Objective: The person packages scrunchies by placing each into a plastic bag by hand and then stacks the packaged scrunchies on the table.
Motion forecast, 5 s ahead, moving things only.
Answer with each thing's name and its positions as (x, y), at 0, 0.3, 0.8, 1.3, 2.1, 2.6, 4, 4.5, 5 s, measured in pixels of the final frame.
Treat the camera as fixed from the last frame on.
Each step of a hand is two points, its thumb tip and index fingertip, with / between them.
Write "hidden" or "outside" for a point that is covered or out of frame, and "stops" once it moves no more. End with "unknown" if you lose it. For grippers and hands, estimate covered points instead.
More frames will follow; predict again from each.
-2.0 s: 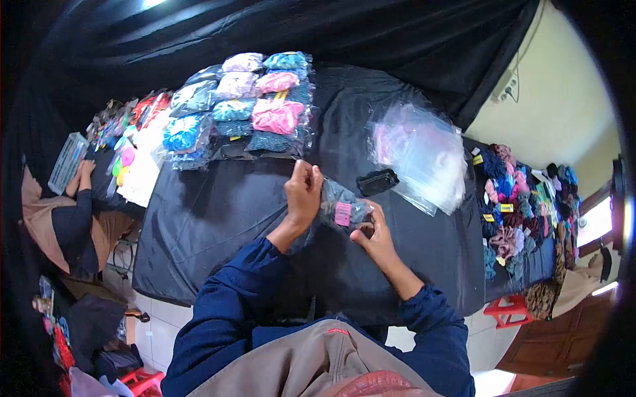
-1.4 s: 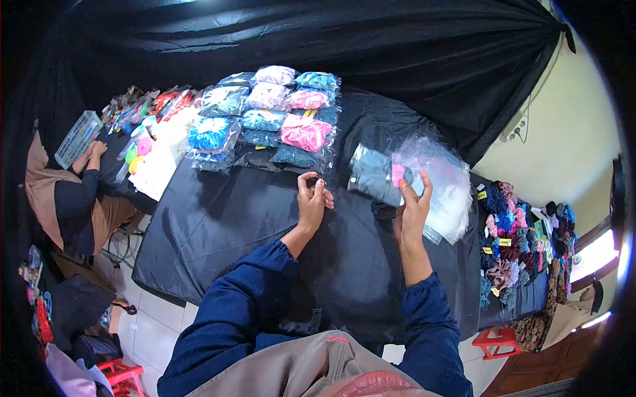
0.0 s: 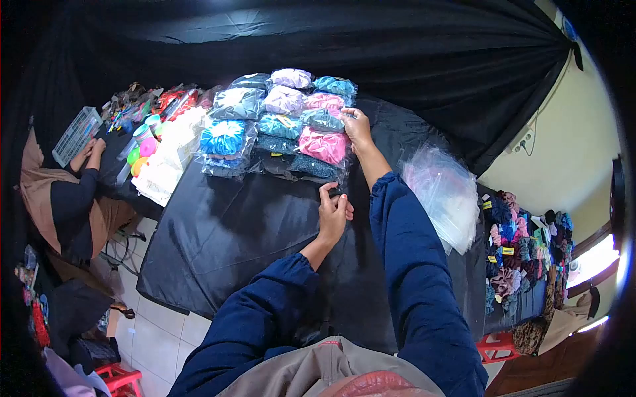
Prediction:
clear plastic bag: hidden hidden hidden (446, 209) (385, 264) (391, 267) (395, 258) (394, 276) (396, 280)
left hand: (344, 195)/(338, 185) (344, 195)/(335, 185) (344, 194)/(337, 188) (349, 197)/(346, 190) (382, 227)/(385, 215) (393, 235)/(396, 220) (393, 238)/(395, 221) (396, 241)/(397, 232) (391, 236)/(390, 243)
right hand: (338, 115)/(340, 110) (349, 107)/(363, 112) (422, 175)/(428, 172) (456, 208)/(455, 208) (391, 266)/(401, 249) (408, 248)/(425, 229) (436, 244)/(412, 232) (417, 244)/(413, 241) (422, 246)/(418, 245)

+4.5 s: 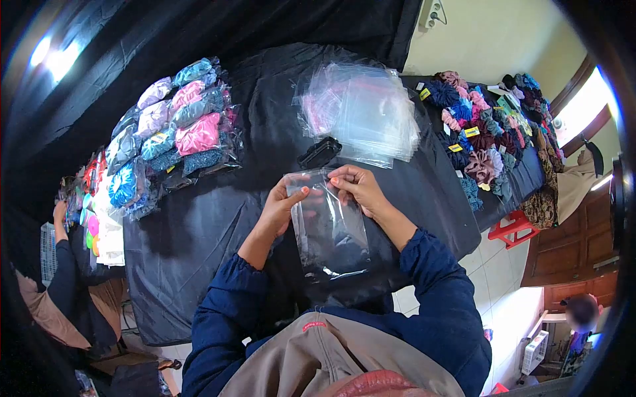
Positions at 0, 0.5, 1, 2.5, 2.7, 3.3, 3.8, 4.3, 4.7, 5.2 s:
clear plastic bag: (327, 224) (329, 227) (317, 233) (318, 227) (318, 228) (320, 227) (328, 219) (334, 211) (324, 218) (304, 228)
navy scrunchie with yellow tag: (456, 152) (456, 152) (456, 152) (394, 184) (392, 186) (385, 189) (386, 178) (310, 146) (329, 175) (315, 179)
left hand: (307, 188)/(307, 176) (300, 184)/(305, 191) (289, 184)/(293, 200) (283, 182)/(286, 195) (284, 182)/(287, 196) (289, 185)/(291, 193) (295, 191)/(294, 192) (306, 205)/(308, 201) (305, 195)/(301, 196) (294, 181)/(286, 183)
right hand: (335, 178)/(331, 177) (338, 179)/(336, 179) (337, 186)/(335, 191) (434, 194)/(425, 182) (434, 183)/(429, 174) (396, 197)/(415, 178) (398, 191)/(405, 165) (342, 139)/(309, 117) (355, 165)/(319, 170) (316, 176)/(300, 165)

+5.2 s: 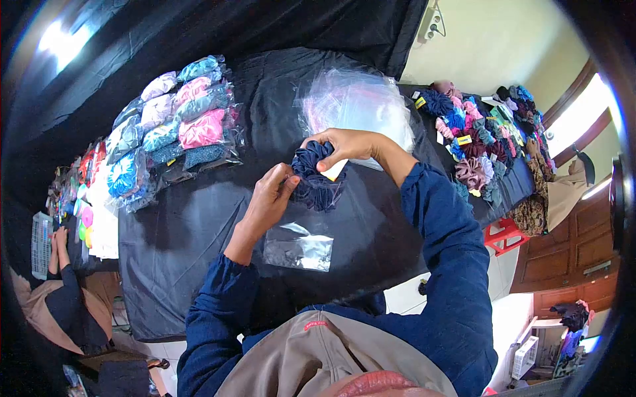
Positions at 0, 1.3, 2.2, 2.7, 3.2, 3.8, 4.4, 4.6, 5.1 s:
clear plastic bag: (304, 222) (300, 210) (294, 210) (304, 123) (311, 143) (309, 178) (297, 162) stops
navy scrunchie with yellow tag: (317, 176) (296, 175) (292, 196) (306, 125) (312, 155) (308, 192) (300, 178) stops
left hand: (297, 177)/(289, 179) (274, 165)/(273, 170) (263, 165)/(269, 171) (230, 156)/(251, 142) (230, 155)/(250, 142) (285, 202)/(293, 154) (284, 173)/(279, 146) (281, 171)/(276, 147) (253, 155)/(260, 158)
right hand: (318, 173)/(303, 163) (317, 177)/(318, 170) (305, 178)/(310, 171) (334, 84)/(331, 81) (328, 119)/(316, 118) (321, 126)/(314, 124) (328, 133)/(331, 137) (329, 133)/(331, 138) (332, 136)/(336, 142)

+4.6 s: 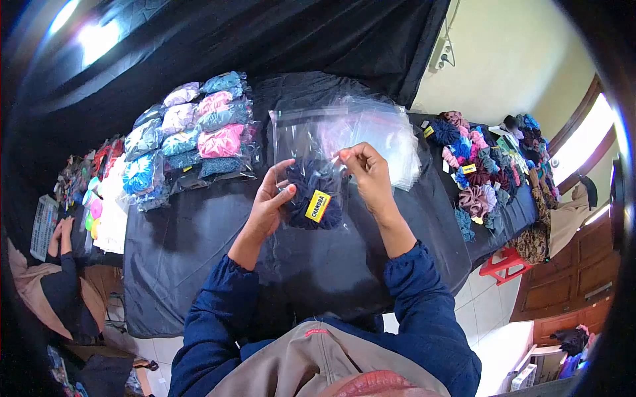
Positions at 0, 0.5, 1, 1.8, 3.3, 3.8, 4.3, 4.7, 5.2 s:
clear plastic bag: (311, 175) (307, 175) (291, 199) (274, 191) (217, 94) stops
navy scrunchie with yellow tag: (312, 194) (307, 194) (291, 202) (274, 193) (217, 94) stops
clear plastic bag: hidden hidden hidden hidden hidden hidden (373, 147) (332, 179) (311, 233)
left hand: (294, 187)/(290, 164) (269, 170)/(275, 173) (264, 173)/(264, 180) (231, 165)/(238, 171) (268, 180)/(270, 178) (265, 178)/(272, 187) (269, 180)/(278, 189) (275, 181)/(292, 181) (298, 197)/(299, 184)
right hand: (341, 155)/(342, 160) (343, 158)/(347, 164) (322, 193)/(309, 188) (279, 220)/(287, 187) (229, 92)/(237, 84) (344, 138)/(347, 128) (385, 152)/(386, 148) (328, 222)/(329, 217) (310, 240)/(316, 220)

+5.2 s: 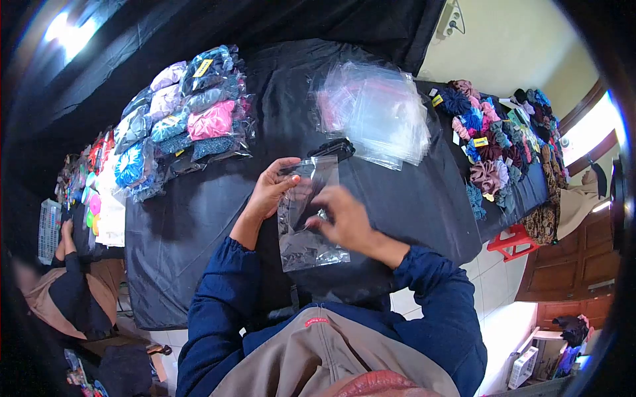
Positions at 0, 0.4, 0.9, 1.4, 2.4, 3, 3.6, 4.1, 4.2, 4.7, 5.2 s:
clear plastic bag: (312, 214) (319, 216) (312, 196) (317, 199) (330, 233) (324, 230) (324, 228) (325, 225) stops
teal dotted scrunchie: (475, 200) (475, 200) (475, 200) (475, 200) (475, 200) (476, 206) (483, 183) (454, 175) (422, 187) (394, 198) (392, 202)
left hand: (297, 176)/(298, 160) (308, 175)/(304, 156) (327, 188)/(318, 156) (292, 168)/(291, 145) (311, 200)/(305, 204) (305, 193)/(299, 196) (301, 188)/(296, 188) stops
right hand: (311, 222)/(317, 201) (332, 184)/(335, 179) (337, 198)/(326, 177) (365, 218)/(319, 215) (343, 185)/(348, 190) (470, 187)/(474, 188) (486, 188)/(493, 182) (468, 185)/(467, 167) (435, 208)/(435, 177) (398, 186)/(402, 174) (377, 180)/(376, 170)

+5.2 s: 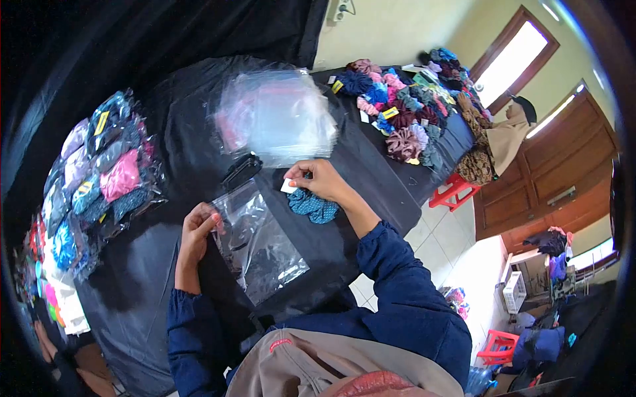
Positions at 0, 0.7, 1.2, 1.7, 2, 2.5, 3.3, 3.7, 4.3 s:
clear plastic bag: (257, 242) (258, 240) (259, 241) (258, 241) (256, 238) (254, 238) (250, 245) (243, 244) (246, 248)
teal dotted scrunchie: (313, 201) (316, 201) (315, 201) (320, 203) (293, 172) (206, 177) (213, 177) (235, 199) (234, 211)
left hand: (217, 213)/(216, 217) (216, 213)/(215, 215) (217, 213)/(216, 217) (217, 213)/(222, 217) (214, 209)/(225, 216) (207, 210)/(221, 217) stops
right hand: (292, 185)/(288, 175) (307, 198)/(303, 193) (305, 205)/(288, 180) (309, 200)/(306, 182) (295, 145)/(292, 129) (212, 155)/(212, 151) (218, 151)/(215, 153) (229, 171)/(226, 170) (230, 201)/(226, 193)

